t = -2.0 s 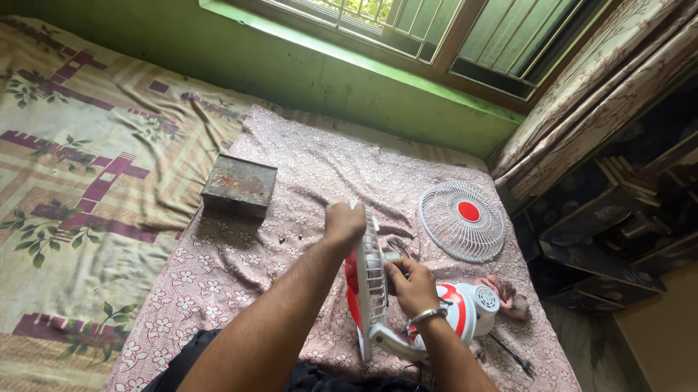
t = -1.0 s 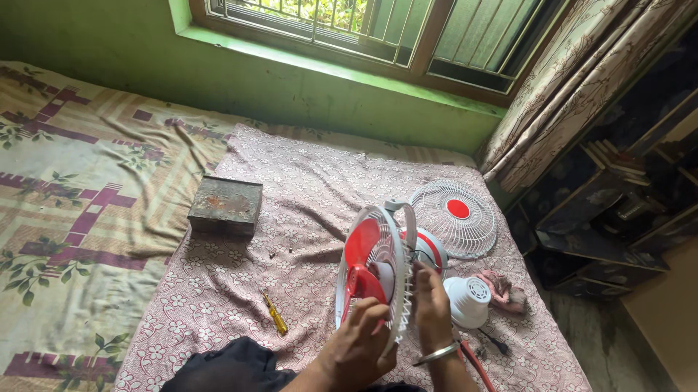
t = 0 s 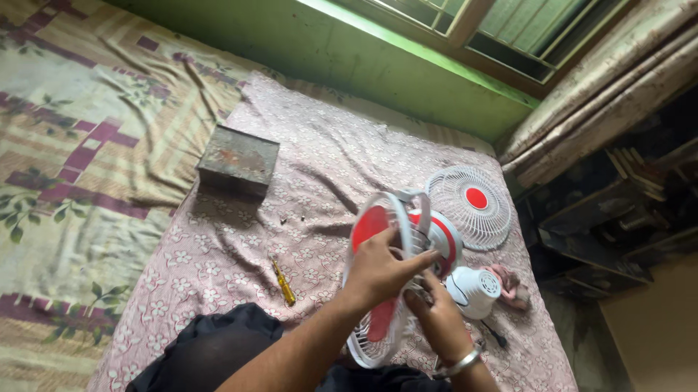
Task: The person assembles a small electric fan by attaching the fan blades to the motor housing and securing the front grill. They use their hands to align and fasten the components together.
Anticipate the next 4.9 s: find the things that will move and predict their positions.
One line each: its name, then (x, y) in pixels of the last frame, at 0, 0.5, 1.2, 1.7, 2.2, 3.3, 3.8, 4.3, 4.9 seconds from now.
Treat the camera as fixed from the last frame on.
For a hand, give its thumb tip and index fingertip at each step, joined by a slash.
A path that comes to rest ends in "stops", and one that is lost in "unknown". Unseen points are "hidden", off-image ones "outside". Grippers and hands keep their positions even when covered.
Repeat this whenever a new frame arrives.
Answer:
white and red table fan: (395, 270) (402, 268) (419, 259) (416, 258) (410, 261) (422, 286) (417, 295) (408, 292) (404, 287)
left hand: (421, 249)/(406, 239) (395, 259)/(394, 251) (386, 277)/(397, 257) (381, 255)/(384, 252) (363, 255)/(374, 246) (449, 338)/(444, 319) (419, 322)/(412, 245) (399, 267)/(382, 226) (382, 262)/(371, 241)
right hand: (410, 291)/(411, 266) (421, 278)/(432, 268) (398, 285)/(409, 263) (396, 286)/(413, 259) (393, 289)/(414, 262) (447, 290)/(441, 282) (444, 284)/(441, 276) (434, 291)/(435, 282) (433, 289)/(435, 285)

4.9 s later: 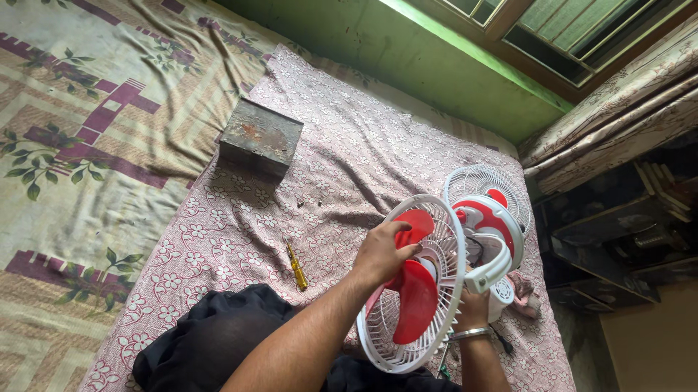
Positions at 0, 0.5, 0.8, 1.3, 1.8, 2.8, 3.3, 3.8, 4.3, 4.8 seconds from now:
white and red table fan: (431, 274) (439, 274) (439, 277) (454, 283) (449, 282) (452, 276) (455, 283) (483, 296) (473, 304) (461, 289)
left hand: (417, 248)/(405, 225) (363, 230)/(359, 230) (337, 249)/(336, 246) (311, 217)/(306, 212) (289, 243)/(287, 238) (315, 195)/(312, 197) (459, 236)/(460, 222) (514, 242)/(517, 234) (497, 245)/(498, 236) (469, 230)/(464, 217)
right hand: (456, 279)/(457, 275) (454, 275)/(456, 267) (454, 281)/(458, 273) (462, 281)/(468, 270) (459, 280)/(465, 270) (464, 272)/(465, 264) (463, 277)/(462, 268) (512, 299)/(509, 281) (532, 240)/(528, 229) (484, 293)/(486, 283)

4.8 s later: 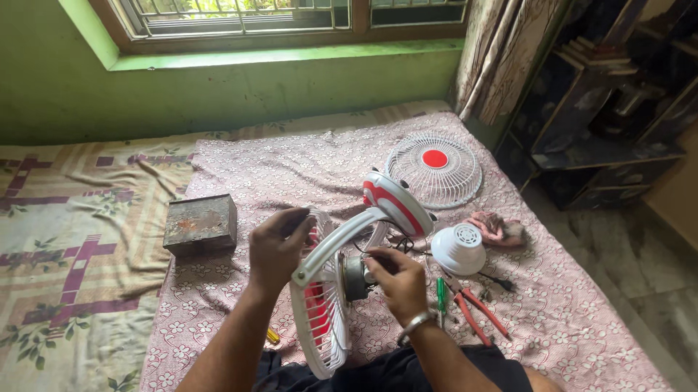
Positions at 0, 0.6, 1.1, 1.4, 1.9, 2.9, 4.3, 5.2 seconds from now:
left hand: (311, 220)/(307, 210) (309, 227)/(304, 215) (308, 229)/(303, 218) (308, 227)/(303, 217) (300, 229)/(296, 218) (303, 242)/(299, 253) (283, 237)/(290, 261) (291, 238)/(300, 260)
right hand: (371, 261)/(371, 251) (351, 256)/(350, 247) (346, 259)/(343, 249) (343, 258)/(342, 250) (340, 261)/(341, 254) (339, 265)/(335, 260) (337, 272)/(339, 260) (338, 263)/(334, 260)

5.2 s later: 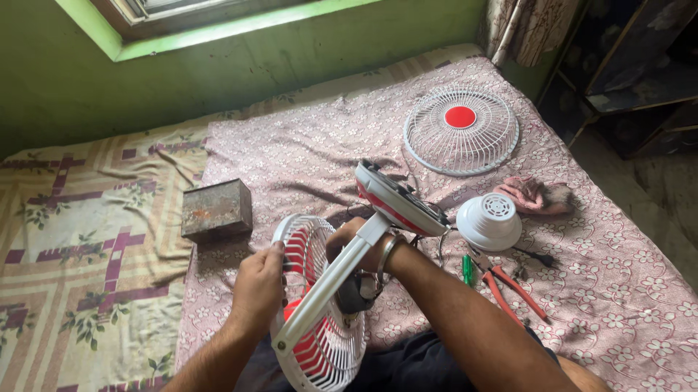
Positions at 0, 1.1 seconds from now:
right hand: (338, 263)/(333, 259) (349, 280)/(347, 274)

